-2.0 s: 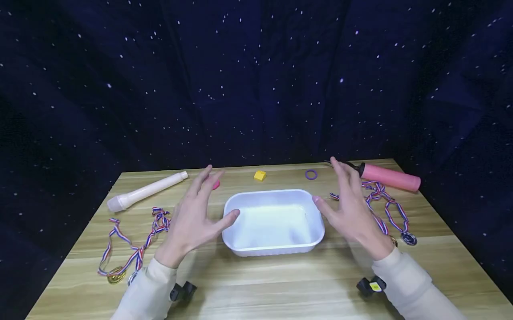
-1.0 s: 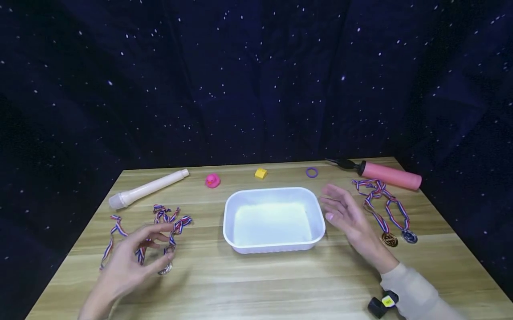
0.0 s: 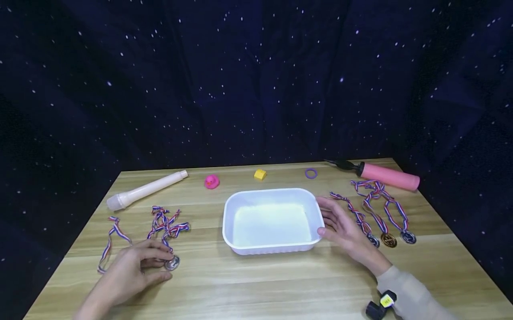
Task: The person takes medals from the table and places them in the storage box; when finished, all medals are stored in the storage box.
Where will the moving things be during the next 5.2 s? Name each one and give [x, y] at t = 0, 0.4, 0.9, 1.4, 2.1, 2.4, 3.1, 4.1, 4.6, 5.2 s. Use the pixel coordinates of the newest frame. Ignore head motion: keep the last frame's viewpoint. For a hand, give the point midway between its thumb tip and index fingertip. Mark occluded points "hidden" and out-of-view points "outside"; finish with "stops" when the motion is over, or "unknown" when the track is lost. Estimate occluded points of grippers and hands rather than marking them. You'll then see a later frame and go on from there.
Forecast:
silver medal with striped ribbon: [172, 262] [171, 265] [171, 262] [169, 262] [175, 257] [178, 249] [186, 205] [203, 148] [227, 137] [248, 176]
left hand: [171, 263] [173, 262] [173, 259] [173, 260] [176, 256] [179, 247] [184, 204] [199, 146] [221, 137] [240, 178]

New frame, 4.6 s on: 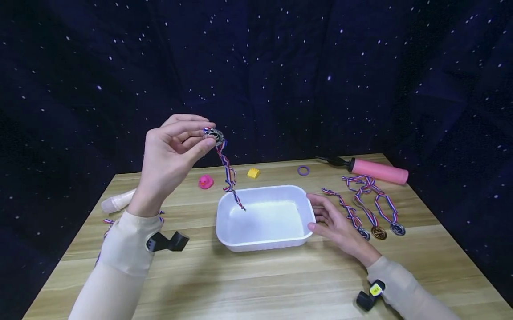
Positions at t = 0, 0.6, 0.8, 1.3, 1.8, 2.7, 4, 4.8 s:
silver medal with striped ribbon: [215, 138] [238, 175] [239, 188] [244, 203] [250, 220] [254, 235] stops
left hand: [210, 137] [231, 177] [234, 187] [238, 200] [245, 215] [245, 217] [156, 227] [140, 268]

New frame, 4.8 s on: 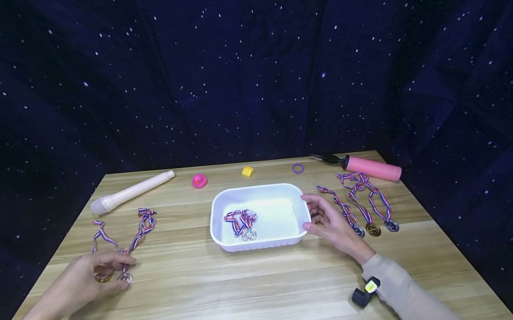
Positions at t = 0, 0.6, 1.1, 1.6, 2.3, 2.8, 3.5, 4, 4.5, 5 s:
silver medal with striped ribbon: [125, 280] [129, 278] [132, 272] [146, 256] [150, 215] [153, 180] [179, 127] [223, 142] [240, 183] [246, 213]
left hand: [132, 270] [134, 275] [140, 271] [151, 253] [152, 215] [154, 180] [178, 128] [221, 136] [240, 182] [243, 211]

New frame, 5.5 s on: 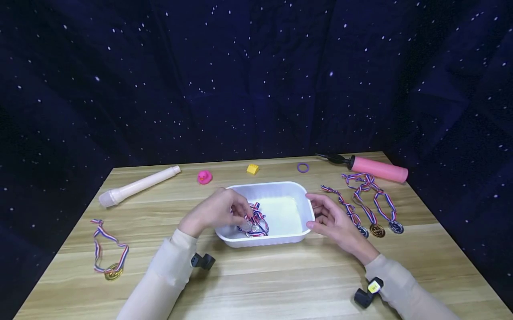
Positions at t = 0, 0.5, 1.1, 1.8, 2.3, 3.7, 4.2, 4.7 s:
gold medal with striped ribbon: [113, 272] [113, 272] [113, 272] [113, 272] [113, 272] [113, 269] [119, 268] [127, 251]
left hand: [244, 219] [243, 205] [215, 183] [151, 199] [126, 230] [123, 265] [124, 264] [127, 250]

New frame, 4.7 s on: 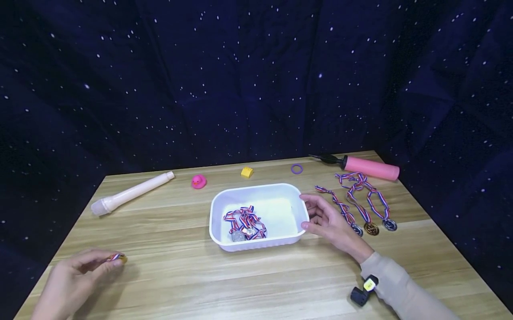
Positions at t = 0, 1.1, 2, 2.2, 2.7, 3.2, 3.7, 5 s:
gold medal with striped ribbon: [119, 259] [156, 170] [243, 172] [248, 185] [250, 211] [251, 224] [250, 232] [250, 232]
left hand: [120, 258] [155, 174] [237, 174] [242, 185] [244, 208] [243, 221] [242, 221] [224, 209]

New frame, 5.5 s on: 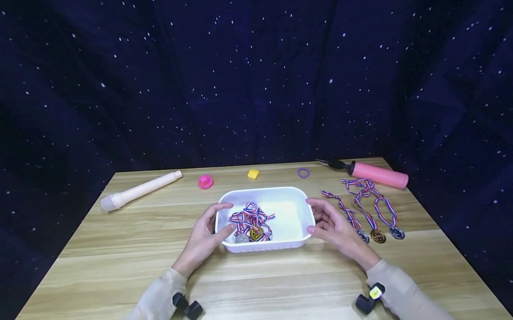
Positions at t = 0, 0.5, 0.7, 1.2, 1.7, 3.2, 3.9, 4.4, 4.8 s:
silver medal with striped ribbon: [364, 237] [364, 237] [364, 237] [364, 237] [361, 237] [356, 235] [355, 230] [356, 216] [354, 196]
right hand: [302, 214] [311, 205] [328, 196] [352, 207] [351, 225] [345, 234] [344, 226] [346, 211] [345, 191]

